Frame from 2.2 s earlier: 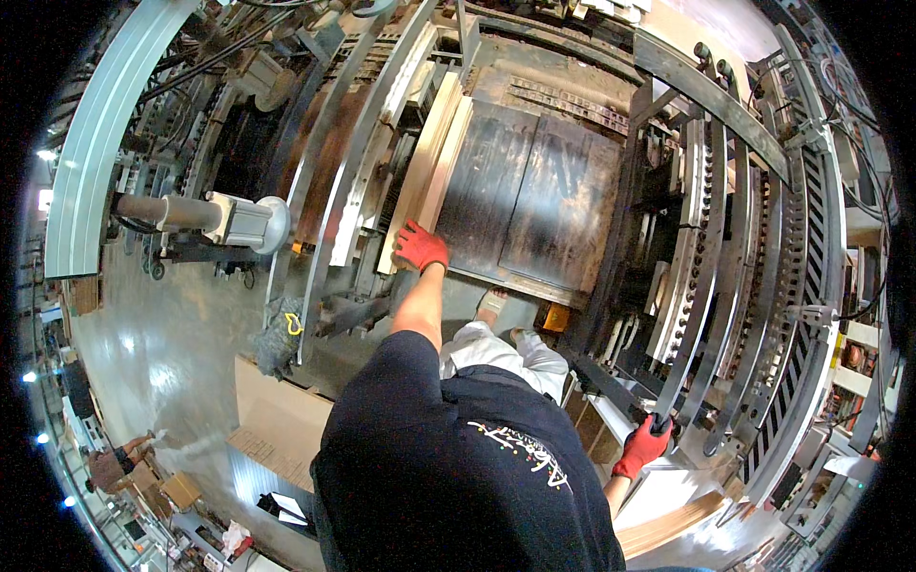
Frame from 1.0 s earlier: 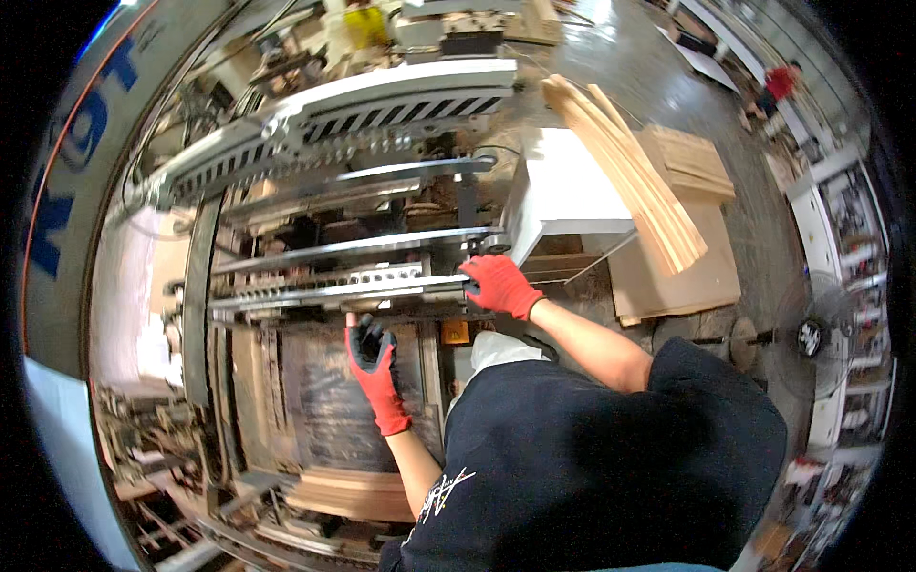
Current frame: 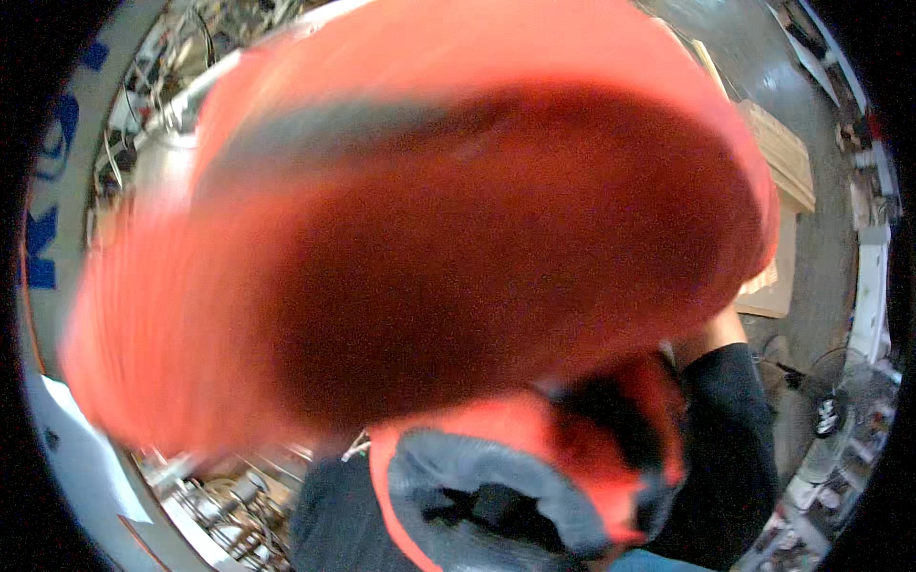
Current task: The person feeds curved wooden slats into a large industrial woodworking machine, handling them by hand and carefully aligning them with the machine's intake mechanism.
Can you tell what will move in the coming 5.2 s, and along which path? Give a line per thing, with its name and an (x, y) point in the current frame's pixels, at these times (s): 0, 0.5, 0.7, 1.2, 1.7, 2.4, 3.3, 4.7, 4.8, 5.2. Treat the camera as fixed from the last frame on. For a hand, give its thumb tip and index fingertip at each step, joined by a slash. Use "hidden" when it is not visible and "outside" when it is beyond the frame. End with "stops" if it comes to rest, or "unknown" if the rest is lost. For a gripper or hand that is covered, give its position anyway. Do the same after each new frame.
long wooden slat: (743, 151) (743, 151) hidden hidden hidden hidden (731, 133) (392, 59) (381, 103) (376, 88)
left hand: (423, 404)/(481, 351) (360, 305)/(375, 297) (357, 295)/(369, 288) (385, 279)/(390, 268) (411, 248)/(407, 232) (457, 272)/(436, 229) (380, 198)/(340, 157) (520, 101)/(499, 82) (455, 108)/(445, 107) (337, 94)/(355, 83)
right hand: (447, 193)/(316, 129) (488, 209)/(357, 144) (494, 198)/(366, 132) (531, 182)/(417, 117) outside (629, 154)/(608, 97) (736, 160)/(758, 156) (577, 150)/(582, 119) (562, 166)/(566, 126) (516, 115)/(523, 83)

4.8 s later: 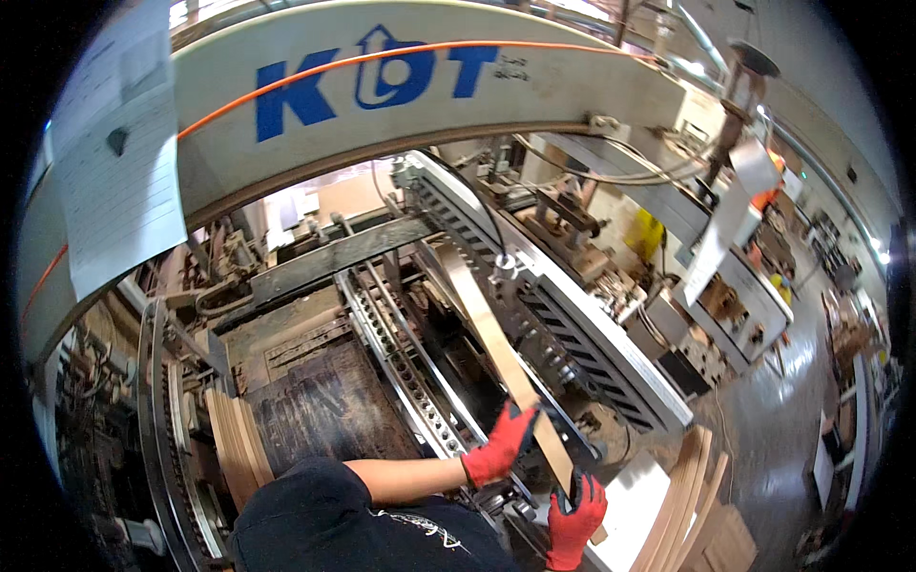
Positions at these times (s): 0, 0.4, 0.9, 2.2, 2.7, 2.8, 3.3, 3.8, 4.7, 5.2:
long wooden slat: (508, 366) (510, 338) (504, 315) (518, 309) (504, 305) (501, 304) (515, 308) (515, 308) (515, 308) (460, 340)
left hand: (536, 407)/(530, 396) (481, 297)/(498, 305) (474, 270)/(495, 271) (487, 287)/(480, 289) (469, 282)/(482, 284) (466, 281)/(478, 283) (483, 314)/(478, 307) (467, 401)/(473, 368) (496, 383)/(504, 371) (493, 408)/(468, 385)
right hand: (554, 496)/(582, 476) (559, 435)/(584, 420) (569, 397)/(596, 394) (537, 416)/(553, 406) (453, 450)/(463, 425) (452, 450)/(461, 426) (456, 446)/(465, 423) (447, 450)/(458, 423) (561, 398)/(573, 391) (507, 458)/(499, 449)

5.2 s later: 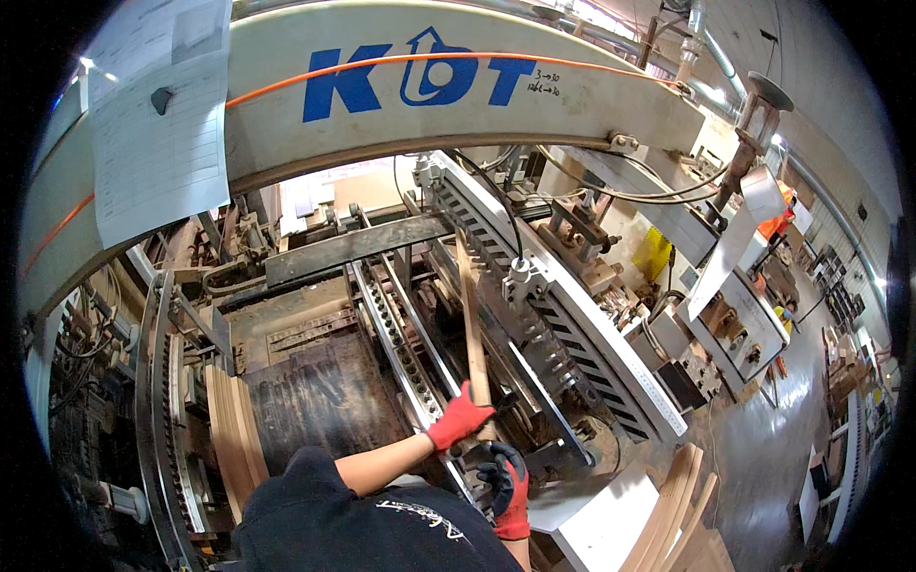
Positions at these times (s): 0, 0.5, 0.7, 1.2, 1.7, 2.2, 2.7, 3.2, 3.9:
long wooden slat: (474, 336) (395, 337) (372, 342) (303, 321) (218, 421) (226, 437) (239, 438) hidden hidden
long wooden slat: (687, 532) (687, 532) (687, 532) (687, 532) (687, 532) (687, 532) (687, 532) (687, 532) (689, 566)
left hand: (494, 408)/(471, 384) (397, 416)/(403, 410) (368, 410)/(384, 414) (334, 438)/(321, 423) (271, 485)/(250, 487) (263, 501)/(245, 502) (314, 463)/(291, 447) (443, 409)/(453, 385) (451, 418)/(459, 396)
right hand: (504, 457)/(497, 448) (467, 459)/(467, 449) (458, 479)/(469, 467) (473, 485)/(493, 469) (485, 475)/(501, 461) (483, 476)/(500, 463) (465, 488)/(491, 474) (447, 477)/(471, 462) outside

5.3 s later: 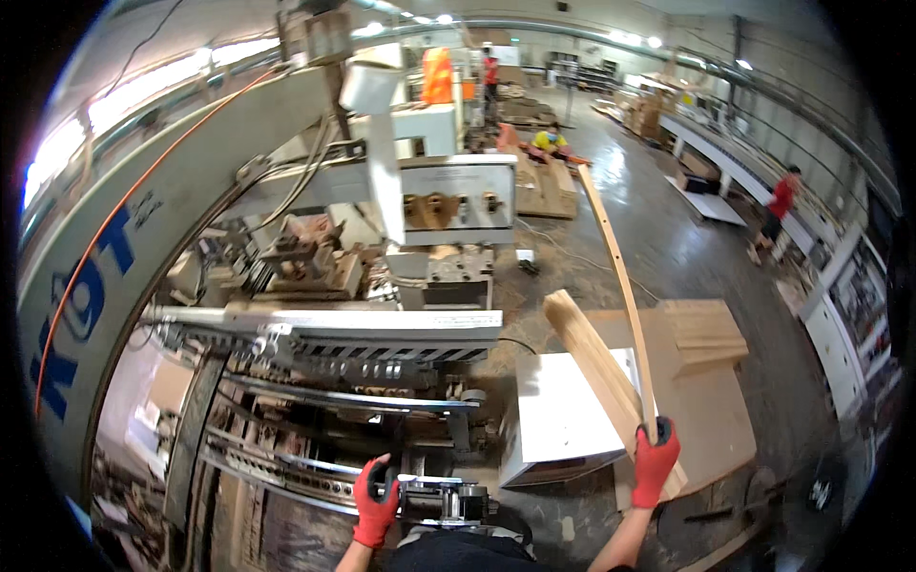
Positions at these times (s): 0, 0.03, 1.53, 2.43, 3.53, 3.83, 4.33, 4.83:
long wooden slat: (627, 293) (616, 290) (313, 422) (319, 370) (324, 367) (320, 366) (317, 367) hidden
left hand: (393, 480)/(381, 457) (398, 479)/(386, 454) (271, 398)/(290, 392) (267, 356)/(287, 343) (275, 369)/(285, 364) (267, 374)/(279, 365) (271, 372)/(285, 362) (306, 377)/(318, 370)
right hand: (641, 428)/(652, 421) (634, 431)/(646, 423) (468, 418)/(469, 417) (440, 365)/(443, 363) (375, 491)/(366, 463) (369, 491)/(363, 463) (371, 488)/(364, 462) (375, 483)/(373, 455)

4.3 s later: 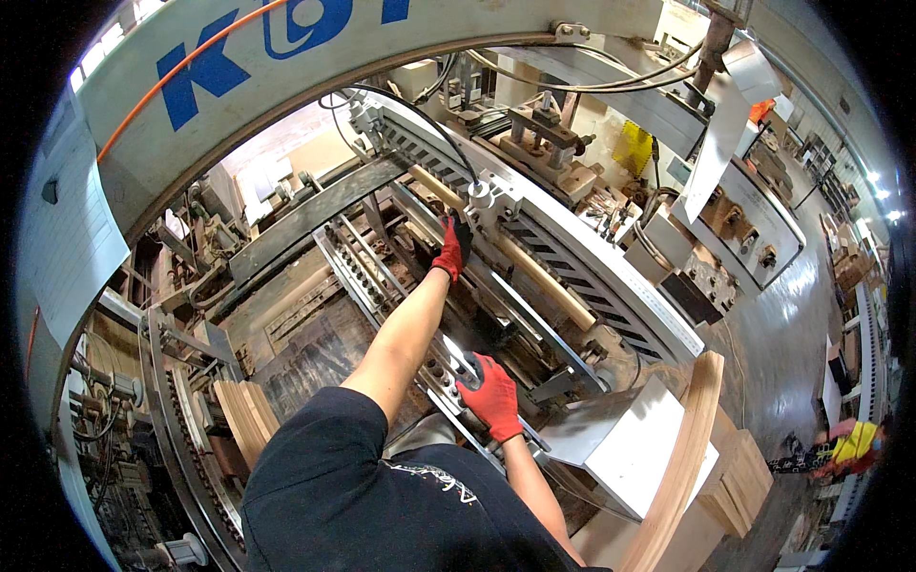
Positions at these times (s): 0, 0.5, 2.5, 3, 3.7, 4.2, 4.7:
long wooden slat: (498, 240) hidden (543, 336) (429, 318) (403, 330) (331, 349) (244, 383)
left hand: (445, 211)/(464, 211) (477, 240)/(489, 240) (426, 313)/(434, 303) (426, 317)/(439, 316) (401, 325)/(415, 317) (357, 384)/(367, 379) (323, 392)/(364, 397)
right hand: (459, 381)/(473, 355) (465, 379)/(485, 354) (493, 358)/(507, 349) (452, 400)/(469, 379) (468, 444)/(497, 429) (478, 446)/(505, 429) (498, 446)/(524, 429)

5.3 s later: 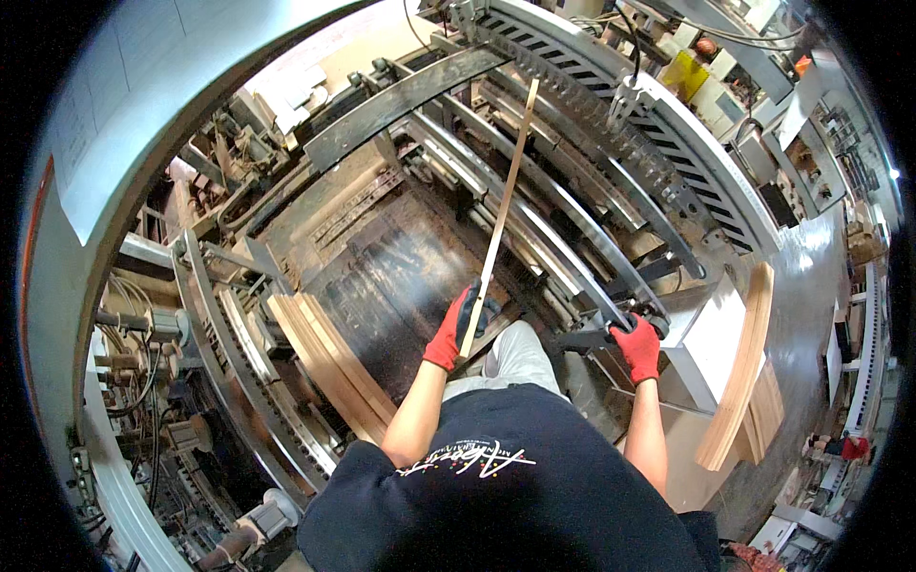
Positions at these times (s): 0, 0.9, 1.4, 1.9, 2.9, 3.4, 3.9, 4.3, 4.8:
long wooden slat: (502, 214) (297, 283) (320, 355) (325, 355) (347, 349) hidden hidden hidden hidden
left hand: (471, 287)/(486, 287) (400, 347)/(368, 345) (388, 394)/(363, 400) (380, 395)/(357, 405) (530, 265)/(518, 230) (592, 268)/(592, 235) (587, 266)/(592, 236) (624, 252)/(619, 261) (660, 474)/(632, 480)
right hand: (611, 329)/(631, 316) (623, 322)/(631, 317) (624, 321)/(633, 318) (629, 321)/(636, 313) (605, 326)/(623, 313) (604, 324)/(619, 318) (602, 325)/(619, 316) (594, 325)/(603, 316) (591, 327)/(599, 317)

